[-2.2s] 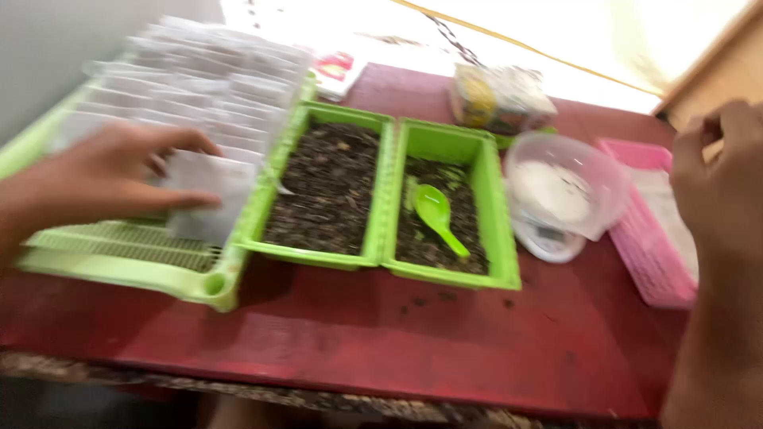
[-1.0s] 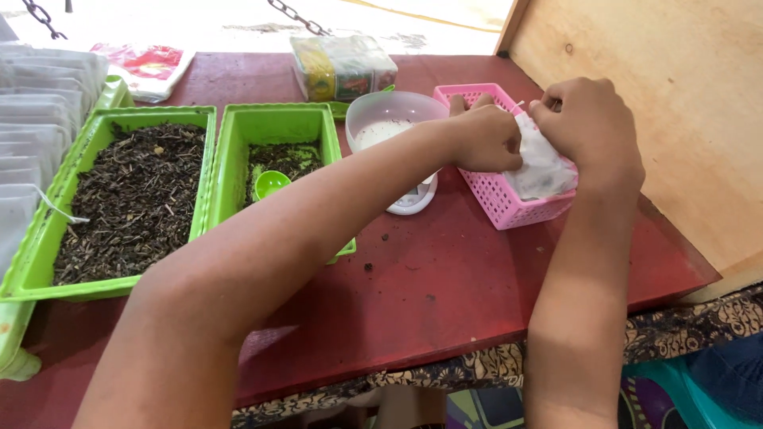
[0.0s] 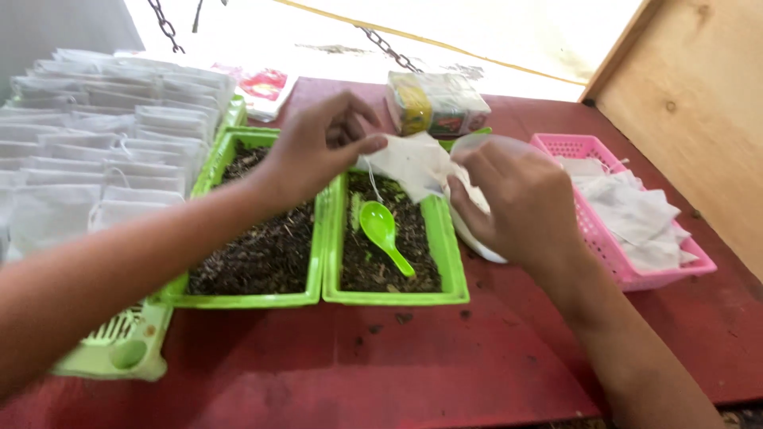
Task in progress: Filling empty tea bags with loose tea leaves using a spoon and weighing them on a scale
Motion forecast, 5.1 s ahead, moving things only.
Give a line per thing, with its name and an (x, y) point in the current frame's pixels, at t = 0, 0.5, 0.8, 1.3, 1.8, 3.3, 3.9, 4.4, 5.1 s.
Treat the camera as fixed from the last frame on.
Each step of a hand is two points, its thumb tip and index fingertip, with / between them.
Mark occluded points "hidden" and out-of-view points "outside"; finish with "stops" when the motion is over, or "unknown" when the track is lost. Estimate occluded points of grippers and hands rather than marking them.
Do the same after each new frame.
white drawstring tea bag: (411, 157) (411, 164) (408, 159) (384, 125) (365, 137) (399, 163) (392, 163) (403, 182) (393, 193)
white drawstring tea bag: (420, 184) (407, 194) (412, 195) (447, 209) (582, 147) hidden hidden hidden hidden
left hand: (375, 144)/(371, 138) (380, 150)/(376, 143) (376, 147)/(374, 143) (345, 126)/(344, 117) (362, 143)/(344, 114) (388, 176)/(382, 176) (397, 197)/(395, 196) (388, 188)/(394, 169) (384, 228)/(392, 169)
right hand: (450, 172)/(455, 166) (449, 200)/(444, 178) (446, 204)/(432, 203) (472, 170)/(471, 185) (623, 146)/(624, 147) (406, 210)/(395, 181) (404, 209)/(415, 203) (420, 196)/(428, 201) (406, 208)/(407, 205)

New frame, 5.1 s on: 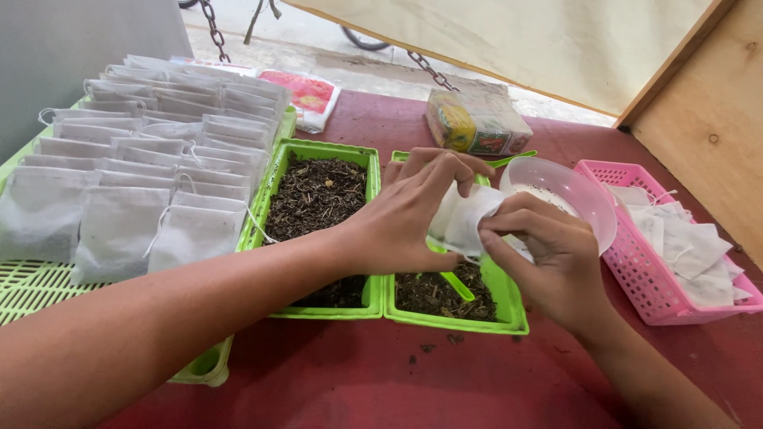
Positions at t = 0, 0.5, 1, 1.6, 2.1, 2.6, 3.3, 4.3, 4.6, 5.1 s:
white drawstring tea bag: (466, 219) (469, 198) (471, 203) (471, 214) (472, 213) (470, 222) (457, 206) (446, 196) stops
green plastic spoon: (453, 281) (453, 281) (453, 281) (453, 281) (453, 281) (453, 281) (453, 281) (453, 281) (439, 270) (437, 270)
left hand: (454, 253)/(470, 197) (437, 231)/(473, 161) (470, 247)/(489, 155) (463, 252)/(492, 185) (455, 240)/(485, 182) (459, 259)/(503, 180) (455, 226)/(461, 189) (454, 217)/(453, 177) (451, 218)/(455, 177) (448, 216)/(460, 170)
right hand: (477, 235)/(479, 232) (498, 208)/(493, 192) (492, 221)/(485, 213) (480, 231)/(480, 226) (490, 222)/(470, 226) (476, 242)/(469, 212) (482, 225)/(472, 216) (453, 280)/(440, 275) (449, 285)/(451, 284) (452, 285)/(452, 266)

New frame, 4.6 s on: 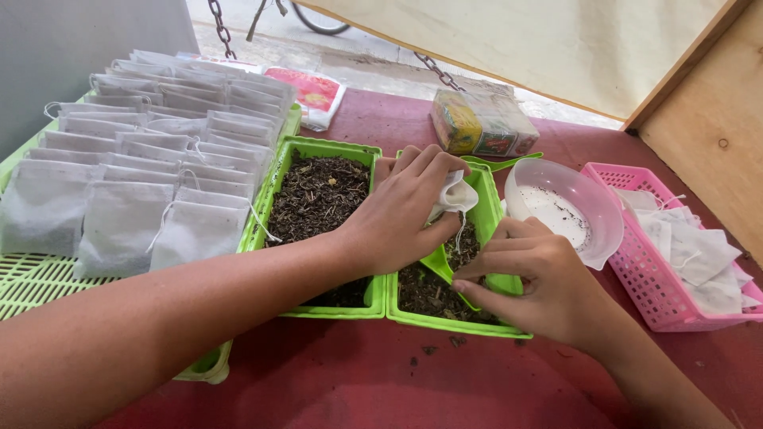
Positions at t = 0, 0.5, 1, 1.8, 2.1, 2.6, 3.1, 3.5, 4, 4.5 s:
green plastic spoon: (445, 271) (441, 271) (444, 274) (468, 204) (466, 203) (475, 252) (474, 186) (458, 228) (467, 211) (463, 222)
left hand: (456, 218)/(461, 177) (453, 217)/(466, 170) (456, 219)/(488, 170) (439, 215)/(472, 155) (443, 207)/(464, 151) (432, 208)/(466, 172) (442, 214)/(473, 162) stops
right hand: (453, 287)/(455, 285) (456, 286)/(456, 267) (452, 303)/(449, 278) (497, 214)/(492, 205) (508, 216)/(491, 202) (519, 217)/(502, 221) (499, 205)/(501, 200) (494, 221)/(487, 215) (506, 225)/(479, 213) (489, 227)/(487, 218)

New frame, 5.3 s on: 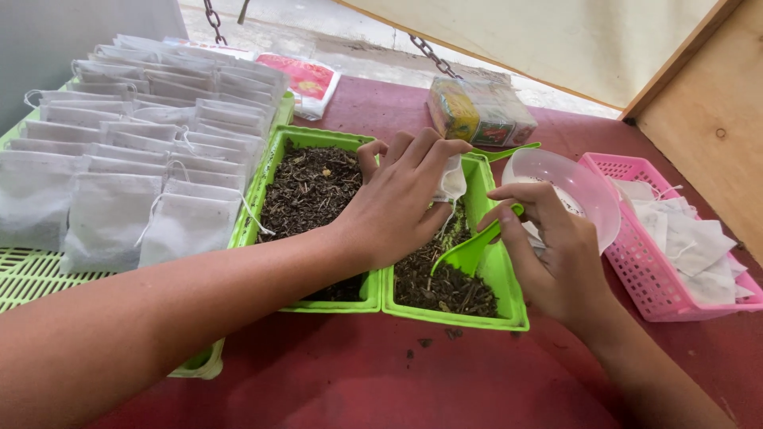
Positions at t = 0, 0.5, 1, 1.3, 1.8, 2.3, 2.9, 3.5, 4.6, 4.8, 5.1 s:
green plastic spoon: (475, 247) (470, 244) (465, 244) (465, 243) (469, 245) (479, 238) (507, 223) stops
right hand: (501, 212)/(494, 197) (483, 209)/(482, 201) (490, 218)/(478, 201) (477, 228)/(474, 191) (487, 222)/(479, 195) (511, 205)/(508, 179) (544, 183)/(540, 173) stops

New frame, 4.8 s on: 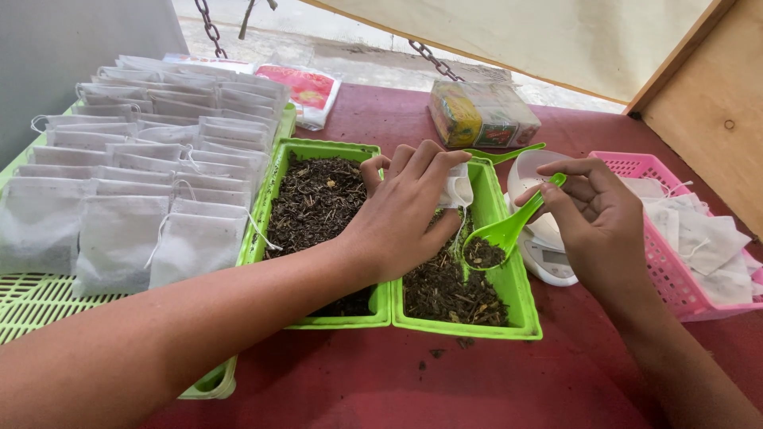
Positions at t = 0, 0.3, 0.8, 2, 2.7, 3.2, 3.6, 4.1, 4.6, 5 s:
white drawstring tea bag: (457, 188) (456, 189) (456, 189) (455, 199) (458, 210) (470, 238) (464, 240) (449, 226) (441, 193) (456, 205)
green plastic spoon: (509, 228) (510, 227) (510, 226) (519, 198) (512, 219) (519, 226) (512, 226) (466, 206) (545, 165) (476, 223)
left hand: (453, 214)/(467, 163) (453, 215)/(467, 163) (453, 215)/(467, 164) (464, 224)/(475, 179) (459, 240)/(492, 187) (471, 257)/(516, 206) (484, 262)/(514, 207) (470, 232)/(499, 184) (464, 193)/(471, 153) (478, 200)/(499, 172)
right hand: (543, 188)/(540, 175) (545, 187)/(540, 175) (545, 186)/(542, 176) (567, 169)/(577, 164) (542, 215)/(587, 199) (562, 198)/(584, 188) (545, 214)/(568, 195) (524, 279)/(508, 254) (592, 204)/(624, 200) (491, 236)/(492, 211)

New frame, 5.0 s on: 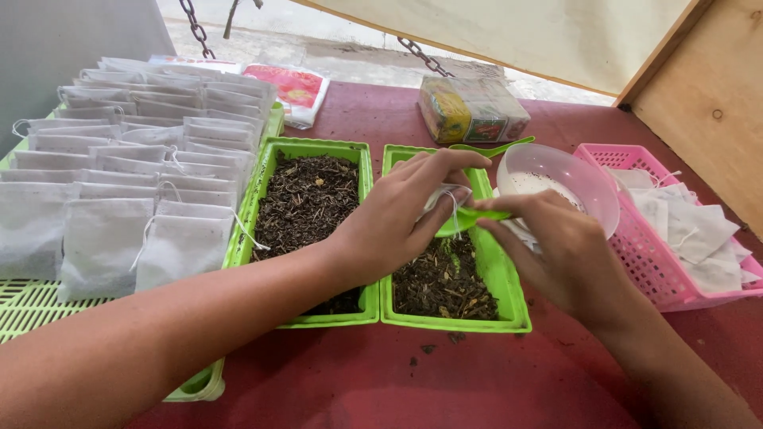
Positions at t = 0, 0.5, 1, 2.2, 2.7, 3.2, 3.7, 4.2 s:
white drawstring tea bag: (444, 200) (442, 209) (433, 217) (496, 170) (500, 172) (504, 170) (498, 185) (498, 197)
green plastic spoon: (466, 218) (470, 242) (466, 266) stops
left hand: (466, 195)/(486, 166) (463, 201)/(484, 176) (461, 183)/(476, 167) (484, 230)/(471, 162) (468, 208)/(459, 193) (469, 209)/(448, 209) (473, 213)/(459, 214) (470, 215)/(463, 215)
right hand: (481, 231)/(481, 206) (480, 242)/(486, 230) (513, 238)/(485, 236) (533, 194)/(539, 192) (485, 225)/(499, 202) (498, 211)/(519, 214) (491, 216)/(492, 203) (490, 220)/(486, 198)

